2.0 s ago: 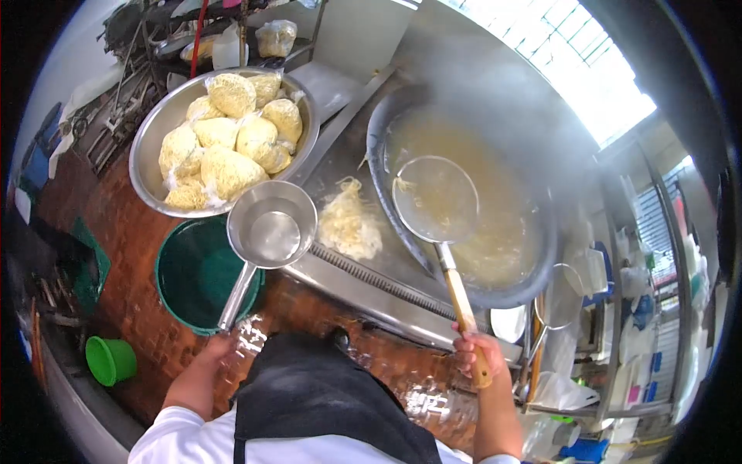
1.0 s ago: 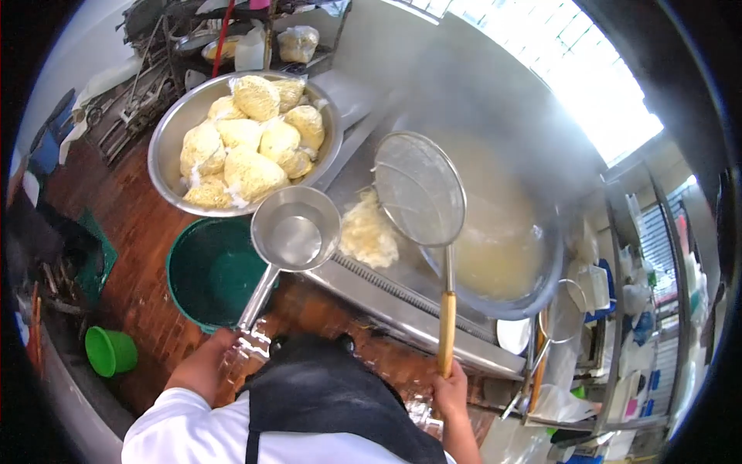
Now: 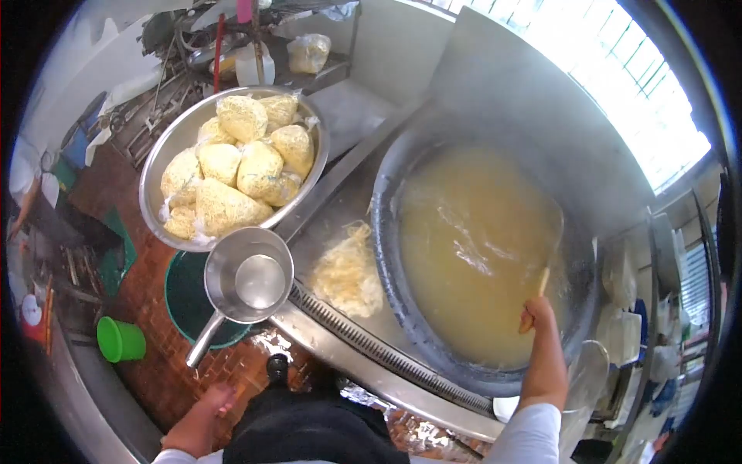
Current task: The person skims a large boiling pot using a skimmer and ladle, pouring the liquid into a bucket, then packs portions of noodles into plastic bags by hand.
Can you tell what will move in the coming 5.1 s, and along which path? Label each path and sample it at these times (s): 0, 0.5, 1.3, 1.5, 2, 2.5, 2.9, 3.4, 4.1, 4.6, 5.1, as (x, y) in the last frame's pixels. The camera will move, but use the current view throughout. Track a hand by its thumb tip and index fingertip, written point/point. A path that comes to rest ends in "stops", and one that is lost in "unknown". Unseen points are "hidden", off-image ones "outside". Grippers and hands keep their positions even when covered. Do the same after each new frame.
wire mesh skimmer with wooden handle: (547, 232) (488, 234) (412, 253) (383, 252) (320, 269) (309, 264) (309, 277) (301, 281) (301, 287) (302, 296) (594, 348)
steel saucepan-style ladle: (247, 278) (247, 278) (242, 276) (235, 265) (220, 174) (290, 170) (331, 170) (297, 168) (269, 168) (268, 164) (246, 190)
left hand: (234, 389)/(235, 396) (197, 340)/(220, 352) (205, 337)/(218, 330) (194, 332)/(209, 323) (166, 265)/(184, 250) (208, 242)/(227, 228) (237, 242)/(261, 229) (236, 230)/(250, 218) (206, 242)/(218, 224) (202, 237)/(223, 226) (187, 285)/(205, 265)
right hand: (525, 305)/(524, 307) (477, 316)/(476, 312) (369, 456)/(388, 431) outside/(386, 454) (388, 463)/(399, 434) (380, 450)/(405, 416) (377, 458)/(398, 422) outside/(404, 434) outside/(397, 444) outside outside

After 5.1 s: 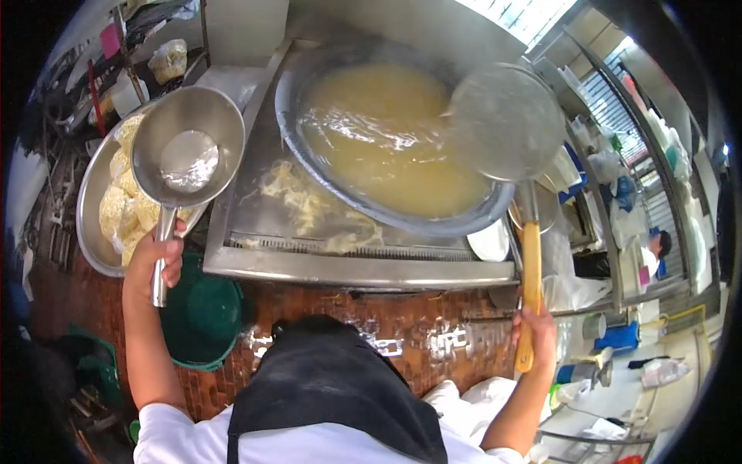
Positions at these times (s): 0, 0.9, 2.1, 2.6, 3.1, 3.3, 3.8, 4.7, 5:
wire mesh skimmer with wooden handle: (510, 136) (528, 205) stops
steel saucepan-style ladle: (187, 151) (258, 241) (279, 234) (310, 240) (322, 242) (326, 244) (322, 233) (222, 250) (211, 252)
long steel spatula: hidden (532, 257) (532, 257) (539, 258) (532, 255) (532, 254) (537, 265) (339, 253) (253, 220)
left hand: (173, 245)/(180, 228) (273, 327)/(267, 311) (290, 315)/(284, 301) (316, 320)/(308, 307) (327, 322)/(317, 309) (330, 322)/(321, 309) (326, 307)/(319, 295) (240, 327)/(239, 312) (218, 326)/(221, 313)
right hand: (526, 308)/(522, 296) (514, 273)/(516, 273) (528, 298)/(529, 289) (534, 288)/(532, 292) (524, 277)/(519, 281) (524, 281)/(518, 283) (548, 308)/(546, 312) (414, 317)/(397, 313) (335, 265)/(309, 264)

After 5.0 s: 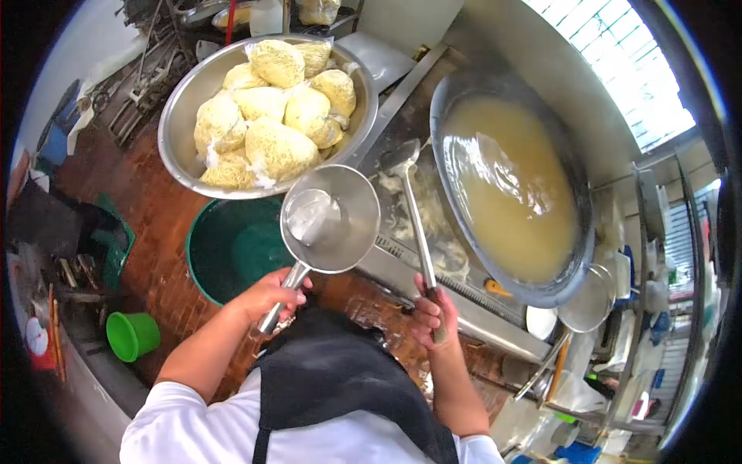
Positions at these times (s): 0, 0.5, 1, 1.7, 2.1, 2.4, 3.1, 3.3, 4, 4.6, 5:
steel saucepan-style ladle: (328, 223) (331, 212) (345, 206) (345, 206) (345, 206) (339, 210) (331, 215) (321, 219) (325, 220) stops
long steel spatula: (417, 226) (420, 243) (431, 279) (521, 325) (522, 320) (507, 322) (482, 284) (458, 276) (415, 226) (441, 224) (465, 209)
clump of cooked noodle scraps: (400, 203) (399, 200) (409, 233) (415, 230) (415, 230) (415, 230) (402, 218) (398, 210) (367, 175) (391, 161) (414, 141)
left hand: (303, 300)/(307, 286) (299, 280)/(309, 272) (309, 256)/(321, 263) (297, 256)/(309, 261) (297, 259)/(307, 264) (293, 265)/(303, 267) (281, 291)/(290, 276) (276, 299)/(284, 282) (287, 301)/(293, 286) (292, 286)/(298, 275) (288, 287)/(296, 278)
right hand: (444, 292)/(420, 279) (434, 303)/(416, 288) (434, 352)/(432, 352) (560, 367)/(562, 355) (551, 344)/(550, 339) (547, 357)/(549, 364) (519, 327)/(524, 325) (495, 310)/(496, 319) (443, 267)/(450, 273) (471, 270)/(471, 288) (498, 273)/(497, 292)

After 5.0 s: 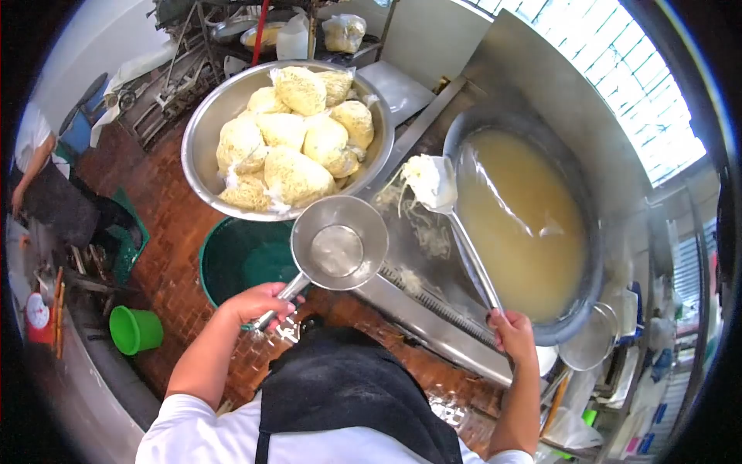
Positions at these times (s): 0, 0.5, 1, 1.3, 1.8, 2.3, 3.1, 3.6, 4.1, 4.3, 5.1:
long steel spatula: (468, 247) (477, 270) (493, 310) (506, 342) (505, 356) (506, 352) (431, 413) (309, 397) (211, 359) (195, 325) (181, 99)
clump of cooked noodle scraps: (424, 179) (444, 191) (468, 232) (482, 269) (485, 283) (482, 279) (346, 362) (230, 345) (163, 300) (155, 266) (176, 84)
left hand: (293, 308)/(301, 301) (285, 298)/(296, 297) (247, 276)/(269, 291) (237, 292)/(259, 302) (265, 345)/(271, 350) (269, 343)/(273, 347) (314, 390)/(314, 338) (172, 397)/(170, 391) (107, 290)/(107, 274) (82, 242)/(101, 235) (154, 257)/(158, 262)
right hand: (495, 311)/(493, 329) (495, 349)/(486, 367) (504, 389)/(494, 402) (513, 414)/(504, 426) (512, 427)/(502, 438) (513, 425)/(504, 434) outside (387, 457)/(404, 456) (262, 427)/(284, 431) (241, 392)/(262, 397) (185, 119)/(192, 135)

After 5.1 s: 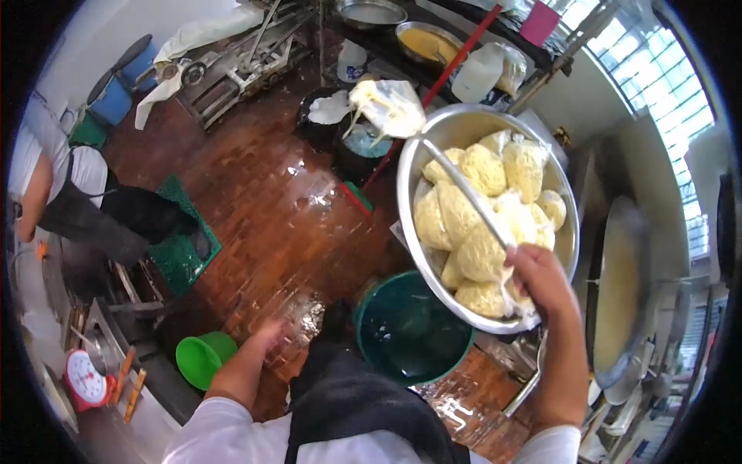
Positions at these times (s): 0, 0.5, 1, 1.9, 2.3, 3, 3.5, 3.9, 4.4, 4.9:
long steel spatula: (454, 176) (443, 79) (481, 317) (562, 431) (578, 412) (591, 384) (584, 375) (585, 356) (565, 375) (574, 363)
left hand: (284, 318)/(286, 321) (276, 309)/(278, 314) (314, 306)/(312, 308) (615, 325)/(609, 321) (598, 277)/(593, 272) (593, 318)/(590, 306) (531, 391)/(512, 386) (533, 408)/(530, 393) (525, 418)/(523, 404) (528, 409)/(524, 395)
right hand: (510, 251)/(511, 272) (494, 110)/(500, 108) (521, 406)/(523, 391) outside (560, 463)/(557, 460) (572, 439)/(573, 434) (578, 413)/(575, 416) (581, 377)/(571, 386) (565, 390)/(556, 399) (570, 377)/(563, 385)

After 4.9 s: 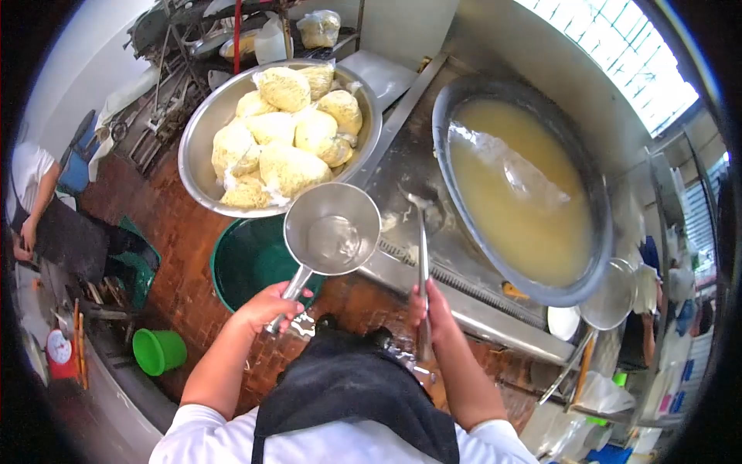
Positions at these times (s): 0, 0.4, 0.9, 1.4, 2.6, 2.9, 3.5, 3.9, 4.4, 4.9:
steel saucepan-style ladle: (330, 232) (338, 229) (338, 228) (336, 231) (305, 254) (294, 258) (302, 256) (304, 254) (292, 262) (309, 260)
long steel spatula: (423, 258) (451, 277) (430, 249) (468, 280) (478, 205) (475, 222) (421, 255) (449, 260) (416, 260) (420, 256)
small clump of cooked noodle scraps: (403, 211) (409, 219) (409, 219) (409, 219) (409, 219) (371, 221) (367, 215) (388, 233) (361, 223) (366, 215)
left hand: (301, 311)/(307, 297) (310, 304)/(315, 293) (315, 304)/(318, 294) (309, 309)/(313, 295) (286, 339)/(291, 320) (279, 342)/(284, 323) (279, 343)/(284, 323) (283, 341)/(288, 323) (276, 348)/(281, 329) (289, 349)/(293, 329)
right hand: (431, 282)/(417, 294) (460, 304)/(446, 313) (439, 269)/(425, 279) (507, 352)/(513, 349) (513, 219)/(516, 217) (515, 228)/(519, 227) (456, 288)/(459, 285) (491, 287)/(495, 282) (452, 292)/(458, 289) (456, 296)/(460, 289)

